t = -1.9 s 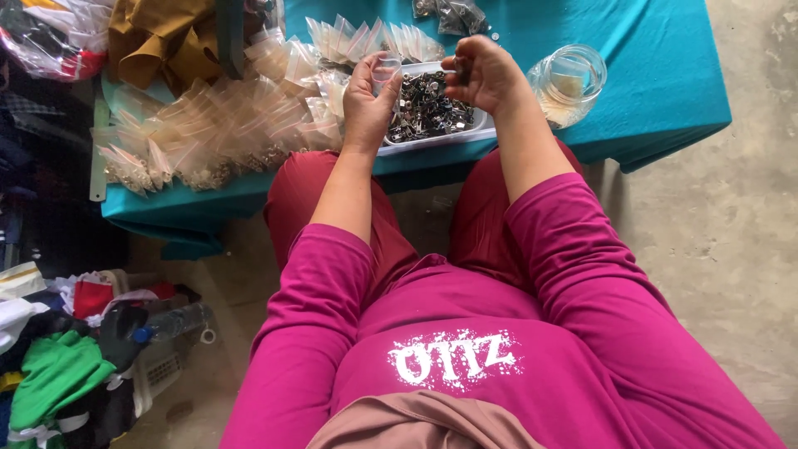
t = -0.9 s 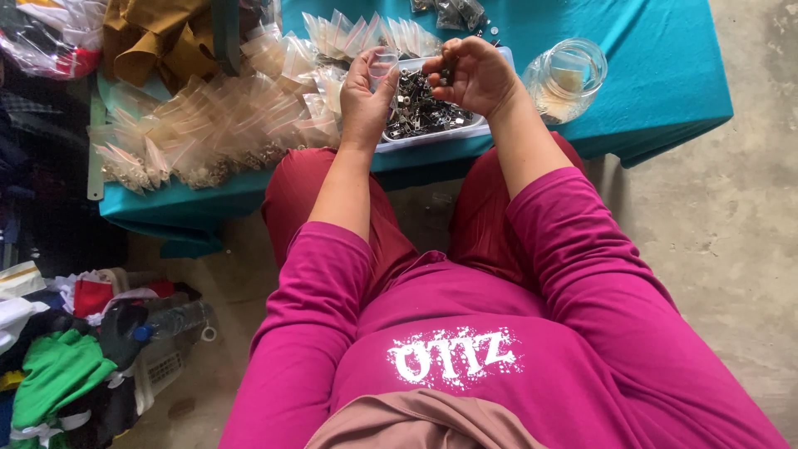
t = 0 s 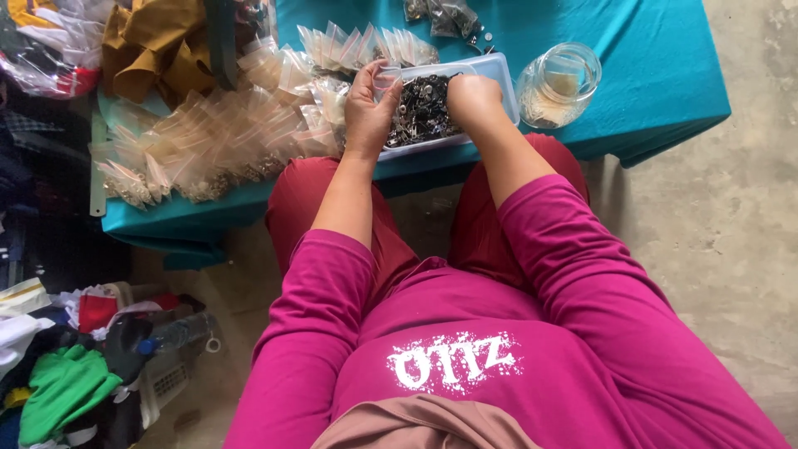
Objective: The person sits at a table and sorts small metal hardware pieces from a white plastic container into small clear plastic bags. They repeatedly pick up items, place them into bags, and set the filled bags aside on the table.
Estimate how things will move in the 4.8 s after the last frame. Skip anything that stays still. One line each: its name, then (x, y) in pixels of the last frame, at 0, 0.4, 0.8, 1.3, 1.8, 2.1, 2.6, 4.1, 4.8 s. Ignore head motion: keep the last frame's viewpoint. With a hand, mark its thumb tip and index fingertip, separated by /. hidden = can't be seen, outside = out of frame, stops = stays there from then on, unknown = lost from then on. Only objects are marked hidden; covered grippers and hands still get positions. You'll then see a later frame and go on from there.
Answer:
small clear zip bag: (385, 82) (387, 82) (388, 83) (387, 80) (386, 81) (385, 83) (384, 79) (398, 94) (412, 95)
handful of dark metal pieces: (451, 77) (456, 78) (452, 80) (447, 82) (451, 75) (453, 70) (457, 62) (453, 76) (436, 53)
left hand: (401, 81)/(390, 63) (402, 82)/(390, 62) (403, 83)/(391, 64) (402, 80)/(390, 63) (401, 81)/(388, 63) (399, 82)/(388, 63) (399, 80)/(386, 61) (412, 98)/(402, 76) (421, 107)/(413, 81)
right hand: (467, 111)/(460, 107) (449, 57)/(448, 66) (420, 92)/(421, 87) (435, 62)/(437, 65) (410, 69)/(406, 71) (414, 97)/(414, 91) (463, 30)/(451, 44) (456, 53)/(450, 49) (437, 52)/(441, 29)

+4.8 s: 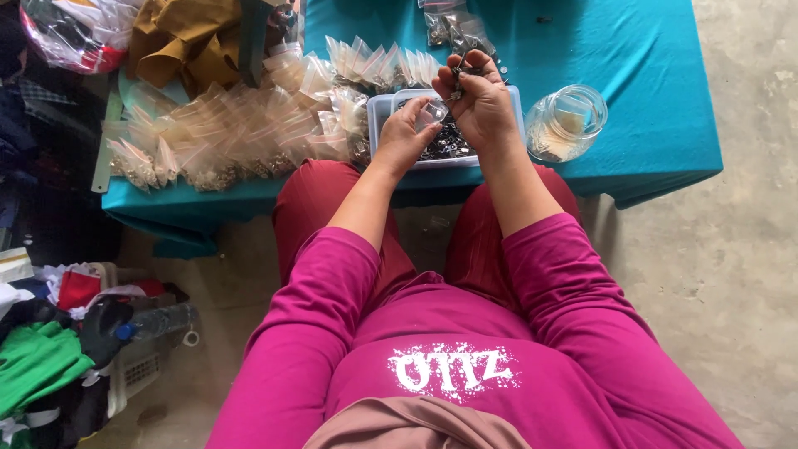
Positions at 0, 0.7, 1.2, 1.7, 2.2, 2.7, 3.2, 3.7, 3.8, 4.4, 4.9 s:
small clear zip bag: (431, 114) (429, 113) (430, 115) (431, 116) (433, 116) (432, 118) (431, 118) (433, 113) (431, 111) (409, 104) (411, 101)
handful of dark metal pieces: (460, 77) (458, 85) (454, 91) (454, 96) (453, 100) (446, 108) hidden hidden hidden hidden hidden
left hand: (438, 126)/(434, 101) (438, 125)/(434, 101) (439, 127)/(436, 101) (440, 128)/(434, 102) (441, 127)/(434, 101) (439, 127)/(438, 104) (440, 127)/(438, 103) (440, 126)/(439, 104) (439, 123)/(439, 102) (423, 104)/(415, 83) (424, 102)/(416, 83)
right hand: (461, 76)/(467, 56) (448, 96)/(442, 80) (445, 105)/(444, 84) (444, 113)/(435, 98) (454, 114)/(435, 100) (453, 112)/(430, 106) (447, 103)/(432, 99) (455, 91)/(446, 86) (477, 78)/(464, 75) (472, 116)/(462, 119) (478, 79)/(485, 72)

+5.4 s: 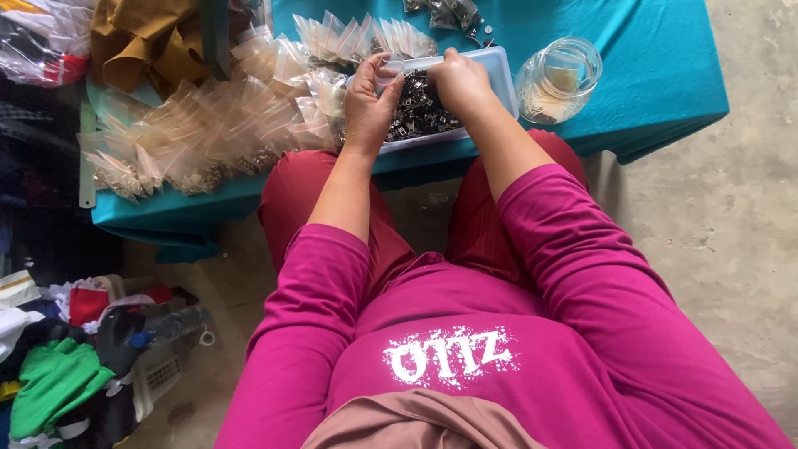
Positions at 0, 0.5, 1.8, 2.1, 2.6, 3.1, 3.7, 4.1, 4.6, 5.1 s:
small clear zip bag: (388, 76) (388, 75) (387, 75) (387, 74) (387, 73) (385, 74) (386, 75) (387, 75) (389, 76) (412, 92)
handful of dark metal pieces: (454, 57) (441, 57) (446, 80) (458, 44) hidden hidden (453, 56) (449, 68) (445, 81) (454, 64)
left hand: (403, 77)/(391, 56) (402, 76)/(391, 56) (401, 77)/(391, 57) (401, 76)/(391, 56) (400, 76)/(389, 55) (399, 77)/(389, 58) (399, 77)/(389, 57) (401, 79)/(391, 58) (402, 79)/(392, 60) (424, 105)/(415, 77)
right hand: (445, 92)/(435, 90) (440, 50)/(434, 40) (430, 66)/(430, 70) (466, 21)/(453, 27) (430, 118)/(429, 113) (426, 88)/(431, 93) (462, 39)/(445, 36) (433, 106)/(437, 93) (443, 70)/(437, 73) (455, 64)/(448, 39)

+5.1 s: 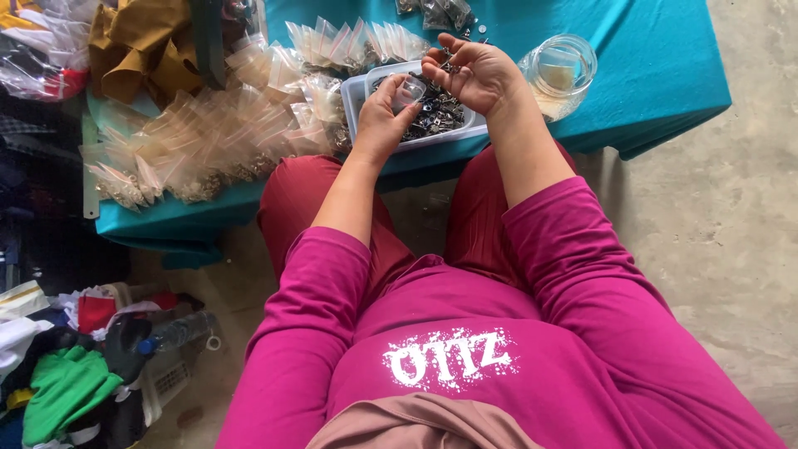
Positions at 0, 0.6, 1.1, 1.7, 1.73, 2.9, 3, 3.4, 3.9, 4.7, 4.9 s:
handful of dark metal pieces: (449, 64) (425, 84) (434, 56) (421, 71) (421, 71) hidden hidden (412, 55) hidden hidden hidden
left hand: (420, 106)/(410, 78) (418, 97)/(407, 70) (417, 99)/(406, 74) (420, 100)/(407, 72) (420, 100)/(407, 71) (419, 97)/(408, 69) (417, 97)/(407, 82) (418, 98)/(406, 70) (416, 96)/(405, 72) (416, 95)/(404, 70) (408, 90)/(401, 71)
right hand: (449, 64)/(442, 39) (404, 74)/(393, 78) (432, 62)/(419, 28) (408, 62)/(405, 51) (406, 64)/(404, 54) (400, 80)/(393, 72) (398, 80)/(390, 74) (408, 66)/(396, 53) (397, 57)/(388, 51) (407, 60)/(391, 53) (428, 72)/(416, 64)

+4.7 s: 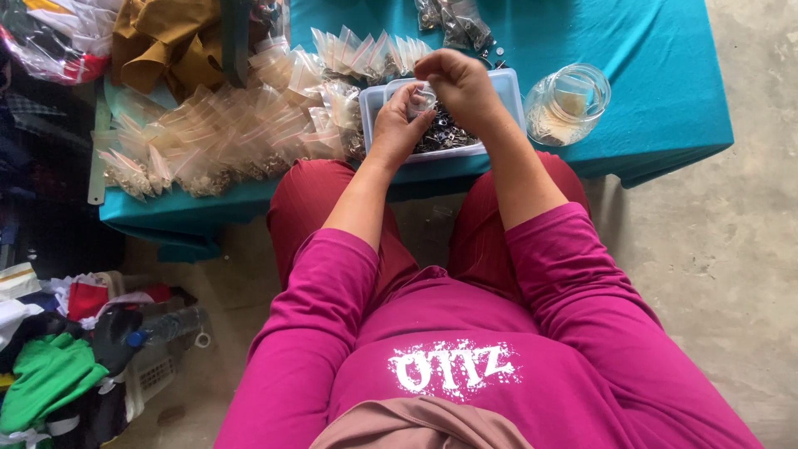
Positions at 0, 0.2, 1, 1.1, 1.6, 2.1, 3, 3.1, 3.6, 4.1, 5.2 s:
small clear zip bag: (421, 100) (417, 101) (396, 89) (396, 90) (396, 90) (398, 93) (420, 103) (420, 103) (417, 102) (420, 103) (436, 113)
handful of dark metal pieces: hidden hidden hidden (442, 103) (442, 86) (433, 94) (426, 88) (426, 88) hidden hidden hidden
left hand: (434, 111)/(424, 86) (427, 106)/(422, 87) (409, 91)/(399, 73) (410, 91)/(400, 73) (409, 90)/(400, 74) (411, 93)/(401, 76) (432, 112)/(420, 86) (432, 111)/(420, 86) (431, 112)/(422, 83) (430, 113)/(425, 84) (450, 141)/(444, 125)
right hand: (431, 78)/(416, 70) (448, 90)/(437, 82) (447, 111)/(445, 112) (441, 103)/(448, 104) (442, 72)/(447, 68) (435, 95)/(434, 92) (433, 87)/(415, 78) (436, 86)/(413, 81) (436, 94)/(399, 76) (457, 97)/(420, 97) (434, 91)/(434, 89)

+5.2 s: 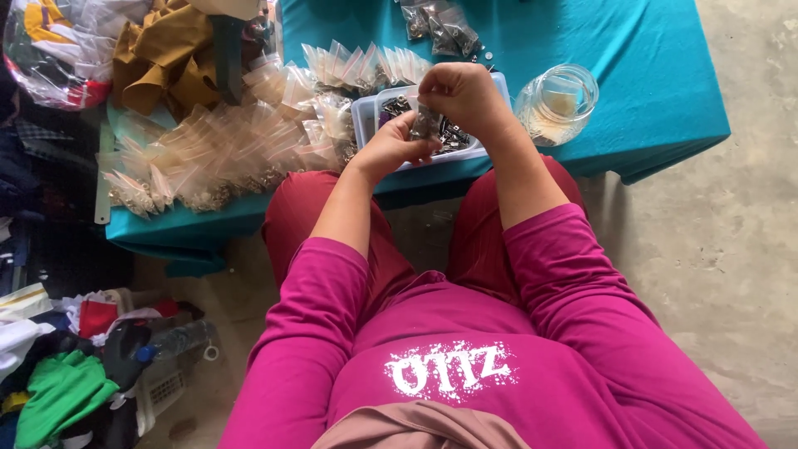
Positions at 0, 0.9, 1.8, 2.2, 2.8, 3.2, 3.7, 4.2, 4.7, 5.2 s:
small clear zip bag: (424, 118) (407, 107) (456, 32) (454, 41) stops
empty amber-tinted zip bag: hidden hidden hidden hidden (540, 117) (538, 118) (572, 95) (437, 196) (412, 241) (424, 252)
left hand: (440, 146)/(434, 130) (431, 120)/(425, 96) (404, 99)/(385, 68) (397, 112)/(376, 75) (392, 131)/(372, 94) (383, 146)/(362, 111) (408, 191)/(402, 162) (440, 231)/(435, 204) (408, 224)/(402, 226) (429, 233)/(415, 234)
right hand: (421, 97)/(421, 95) (410, 93)/(412, 91) (473, 23)/(466, 13) (519, 15)/(513, 7) (546, 135)/(552, 134) (544, 112)/(544, 115) (595, 79)/(593, 82) (461, 178)/(458, 181) (434, 220)/(433, 209) (437, 235)/(443, 225)

